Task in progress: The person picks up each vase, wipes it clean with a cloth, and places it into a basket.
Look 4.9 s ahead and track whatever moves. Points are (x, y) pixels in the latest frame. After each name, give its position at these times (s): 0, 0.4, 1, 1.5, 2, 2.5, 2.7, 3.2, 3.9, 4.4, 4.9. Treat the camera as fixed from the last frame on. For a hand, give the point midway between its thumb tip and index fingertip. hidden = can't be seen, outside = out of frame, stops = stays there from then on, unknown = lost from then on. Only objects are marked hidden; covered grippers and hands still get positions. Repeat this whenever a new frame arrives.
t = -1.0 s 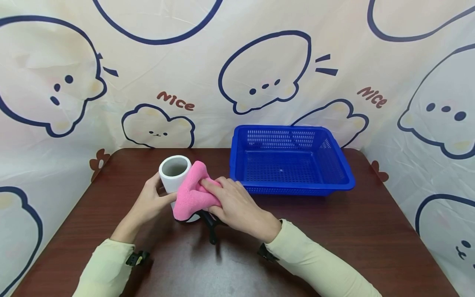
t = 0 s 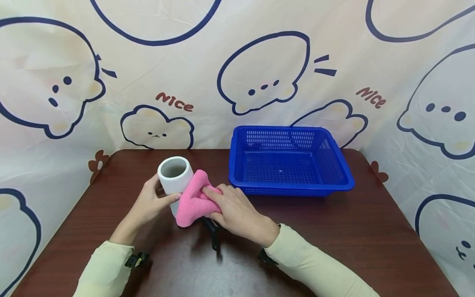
pink cloth: (196, 200) (197, 203) (198, 206) (200, 209) (202, 216) (203, 219) (203, 219) (203, 221) (204, 225) stops
right hand: (199, 203) (200, 206) (201, 208) (202, 211) (203, 215) (205, 219) (205, 219) (206, 221) (207, 226) stops

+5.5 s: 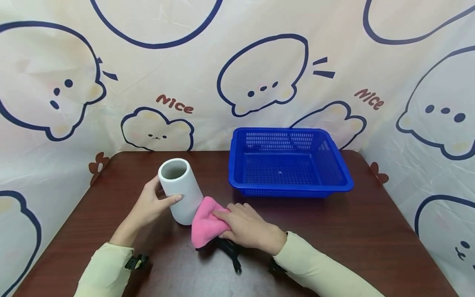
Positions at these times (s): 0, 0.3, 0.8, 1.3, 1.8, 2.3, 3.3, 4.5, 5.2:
pink cloth: (209, 222) (208, 218) (208, 212) (209, 202) (205, 191) (201, 184) (199, 188) (201, 194) (201, 198)
right hand: (211, 225) (211, 222) (211, 214) (212, 205) (207, 193) (202, 187) (199, 191) (202, 198) (202, 202)

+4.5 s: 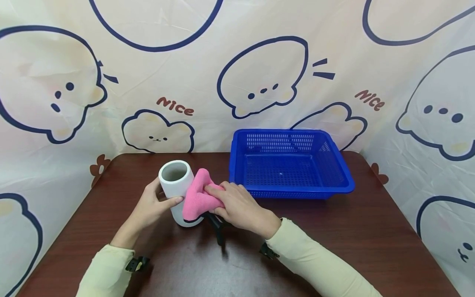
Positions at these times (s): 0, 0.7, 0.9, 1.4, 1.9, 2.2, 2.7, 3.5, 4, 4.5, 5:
pink cloth: (201, 196) (202, 200) (203, 202) (203, 205) (204, 208) (204, 209) (206, 214) (208, 220) (208, 221) (209, 221) (214, 222)
right hand: (203, 200) (203, 204) (203, 207) (204, 208) (205, 210) (205, 211) (207, 216) (210, 225) (211, 226) (212, 226) (215, 225)

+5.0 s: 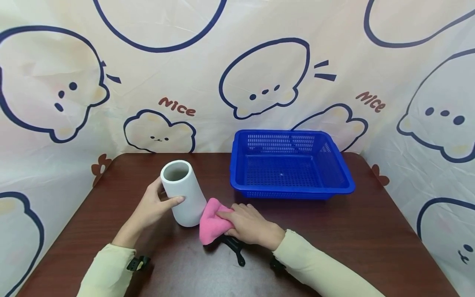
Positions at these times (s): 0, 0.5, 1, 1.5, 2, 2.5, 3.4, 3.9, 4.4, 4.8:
pink cloth: (215, 222) (217, 215) (213, 209) (210, 200) (206, 190) (200, 187) (200, 192) (200, 194) (201, 197) (201, 198)
right hand: (215, 225) (218, 219) (215, 211) (211, 203) (207, 192) (201, 190) (201, 196) (201, 198) (202, 201) (203, 204)

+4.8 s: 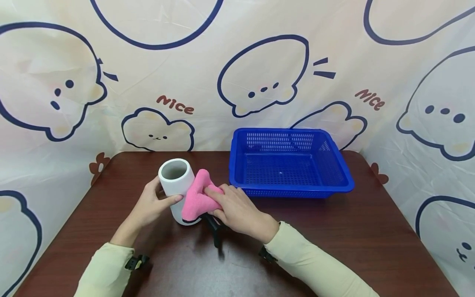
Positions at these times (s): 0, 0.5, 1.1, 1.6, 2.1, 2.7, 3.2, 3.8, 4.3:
pink cloth: (200, 197) (202, 201) (203, 203) (205, 208) (205, 211) (206, 213) (207, 218) stops
right hand: (201, 203) (203, 206) (203, 207) (205, 212) (205, 214) (206, 216) (209, 223) stops

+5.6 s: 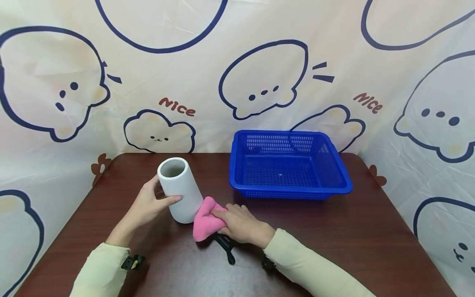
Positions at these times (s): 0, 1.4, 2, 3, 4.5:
pink cloth: (208, 220) (206, 203) (200, 196) (193, 190) (196, 196)
right hand: (209, 223) (205, 206) (201, 199) (194, 193) (197, 199)

